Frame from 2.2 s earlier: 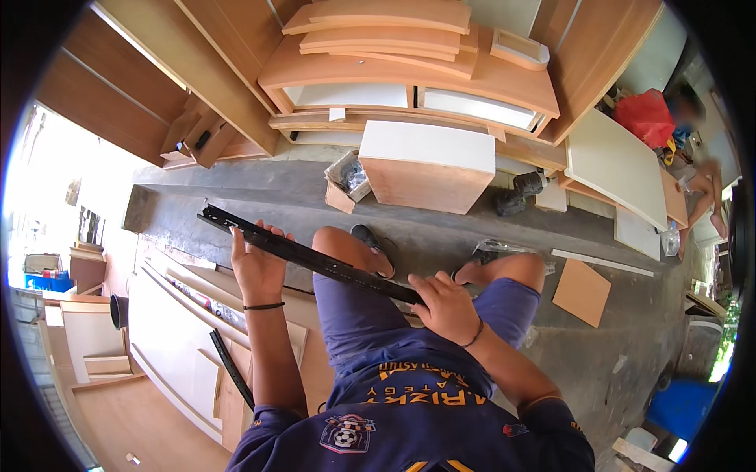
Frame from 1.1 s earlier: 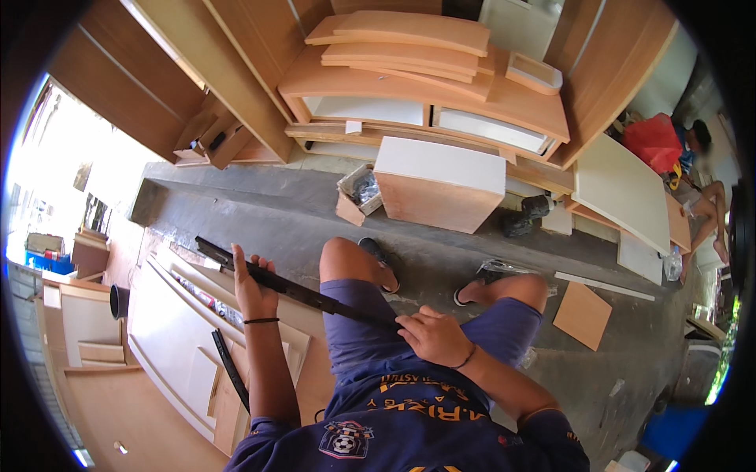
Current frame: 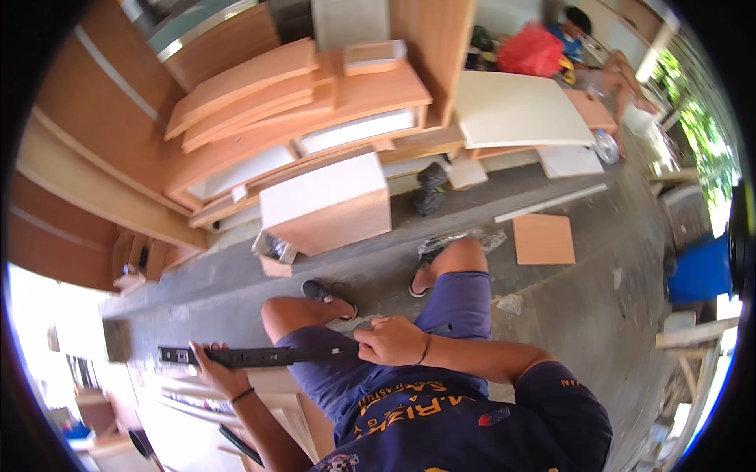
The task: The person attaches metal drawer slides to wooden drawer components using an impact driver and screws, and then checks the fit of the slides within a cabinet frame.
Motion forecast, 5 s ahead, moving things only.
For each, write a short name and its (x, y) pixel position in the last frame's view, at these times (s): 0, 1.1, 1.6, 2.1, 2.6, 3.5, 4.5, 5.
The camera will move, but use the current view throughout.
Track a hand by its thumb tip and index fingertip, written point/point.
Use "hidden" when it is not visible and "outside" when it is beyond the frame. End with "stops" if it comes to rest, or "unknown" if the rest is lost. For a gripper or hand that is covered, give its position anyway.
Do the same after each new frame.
wide black outer drawer slide rail: (248, 356) (239, 402) (283, 389) (227, 422) (260, 454) (227, 443) hidden hidden
narrow black inner drawer slide rail: (396, 340) (426, 310) (415, 326) (421, 302) (405, 301) (371, 305) (301, 212) (311, 213)
left hand: (190, 343)/(200, 346) (209, 352)/(224, 360) (294, 365)/(289, 358) (224, 405)/(215, 404) (236, 437)/(229, 441) (289, 353)/(267, 334) (279, 234)/(274, 224) (289, 231)/(283, 216)
right hand: (362, 347)/(370, 342) (430, 313)/(436, 313) (417, 325)/(416, 324) (416, 296)/(414, 302) (401, 297)/(399, 301) (371, 307)/(371, 303) (418, 185)/(414, 188) (405, 102)/(402, 118)

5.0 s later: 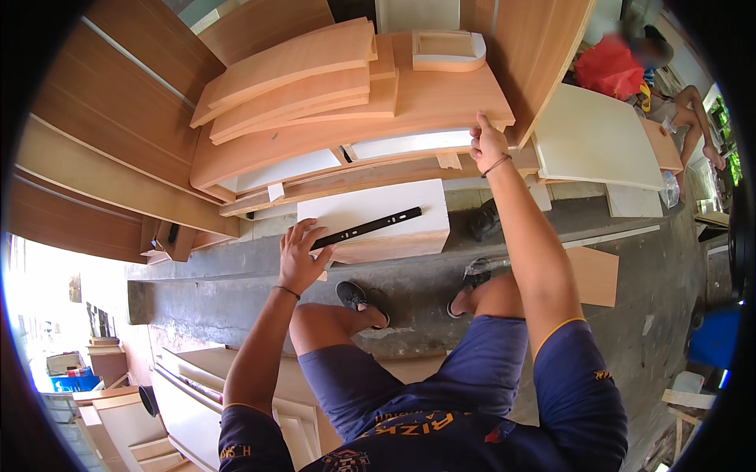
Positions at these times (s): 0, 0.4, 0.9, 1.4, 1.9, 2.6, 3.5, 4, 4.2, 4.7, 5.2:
narrow black inner drawer slide rail: (358, 230) (359, 229) (353, 231) (359, 236) (374, 237) (380, 234) stops
small metal screw: hidden hidden hidden (513, 256) (525, 218) (525, 194) (527, 187) stops
left hand: (331, 249)/(325, 231) (331, 249)/(322, 228) (348, 243)/(343, 223) (393, 234)/(396, 218) (407, 239)/(409, 224) (409, 237)/(411, 223) (412, 237)/(414, 223) (415, 234)/(416, 222) stops
right hand: (480, 110)/(475, 128) (480, 109)/(474, 128) (459, 175)/(456, 181) (516, 260)/(522, 243) (529, 227)/(532, 220) (526, 198)/(534, 193) (528, 184)/(540, 182) (514, 197)/(517, 191) (457, 233)/(457, 224) (446, 235)/(449, 227) (449, 232)/(450, 225)

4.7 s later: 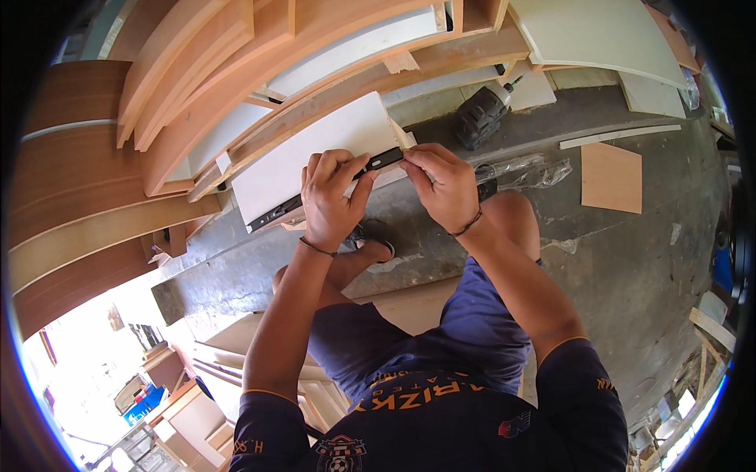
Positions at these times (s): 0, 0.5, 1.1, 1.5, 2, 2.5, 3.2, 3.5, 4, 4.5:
left hand: (372, 174)/(367, 159) (371, 173)/(368, 157) (370, 171)/(369, 152) (370, 171)/(369, 154) (365, 174)/(361, 155) (361, 177)/(356, 161) (351, 176)/(351, 159) (352, 177)/(351, 160) (358, 177)/(355, 161) (362, 178)/(358, 161)
right hand: (408, 164)/(408, 153) (411, 160)/(409, 150) (410, 155)/(410, 146) (393, 151)/(407, 143) (394, 145)/(411, 142) (395, 145)/(411, 141) (412, 159)/(407, 145) (417, 159)/(408, 144) (498, 124)/(503, 110) (463, 133)/(476, 114)

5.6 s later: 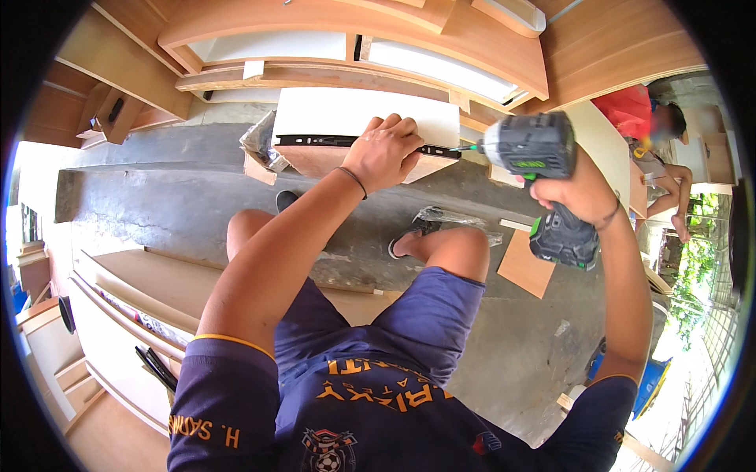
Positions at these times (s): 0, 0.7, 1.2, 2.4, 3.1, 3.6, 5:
black and green cordless impact driver: (543, 177) (513, 153) (511, 153) (511, 152) (506, 152) (499, 142) (499, 145)
right hand: (537, 189)/(526, 168) (500, 165)/(496, 154) (499, 166)/(497, 154) (499, 165)/(494, 156) (498, 165)/(491, 154) (493, 158)/(491, 146) (493, 157)/(485, 141)

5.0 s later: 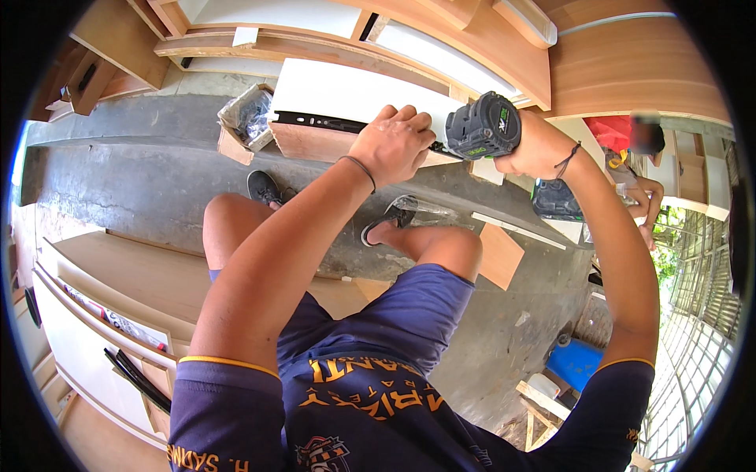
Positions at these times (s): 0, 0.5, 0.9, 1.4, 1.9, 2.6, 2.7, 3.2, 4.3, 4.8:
black and green cordless impact driver: (504, 150) (520, 178) (493, 319) (501, 323) (500, 321) (505, 318) (505, 318) (468, 322) (426, 345) (427, 348)
small metal screw: hidden outside hidden hidden hidden hidden hidden (403, 249) (389, 372) (406, 375)
left hand: (420, 151)/(424, 144) (416, 148)/(420, 138) (409, 153)/(421, 131) (435, 154)/(439, 149) (383, 115)/(392, 97) outside outside (371, 214)/(385, 213) (356, 297)/(359, 292) (370, 308)/(387, 305)
right hand: (500, 162)/(492, 144) (510, 195)/(511, 159) (480, 329)/(490, 301) (488, 330)/(495, 297) (493, 328)/(495, 297) (503, 320)/(510, 292) (501, 321)/(507, 292) (446, 332)/(455, 305) (401, 354)/(421, 315) (406, 352)/(424, 324)

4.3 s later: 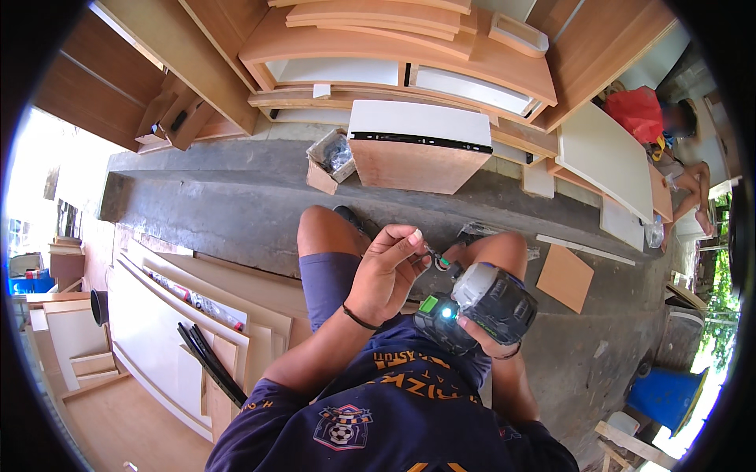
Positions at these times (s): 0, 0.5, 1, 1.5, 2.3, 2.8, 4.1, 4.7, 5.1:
black and green cordless impact driver: (481, 312) (482, 313) (482, 315) (485, 296) (482, 265) (463, 271) (462, 286) (467, 289) (483, 160)
small metal screw: (423, 250) (434, 248) (435, 249) (447, 218) (439, 201) (411, 217) (404, 236) (404, 241) hidden
left hand: (410, 236)/(412, 233) (420, 241)/(433, 241) (421, 240)/(437, 245) (397, 197)/(394, 179) (362, 150)/(361, 138) (358, 151)/(357, 139) (351, 158)/(353, 143) (356, 156)/(356, 142) (362, 152)/(361, 139)
right hand: (459, 323)/(474, 280) (463, 320)/(476, 285) (463, 321)/(474, 291) (470, 303)/(482, 266) (468, 271)/(475, 245) (447, 281)/(447, 258) (447, 300)/(446, 272) (450, 302)/(447, 276) (477, 192)/(467, 156)

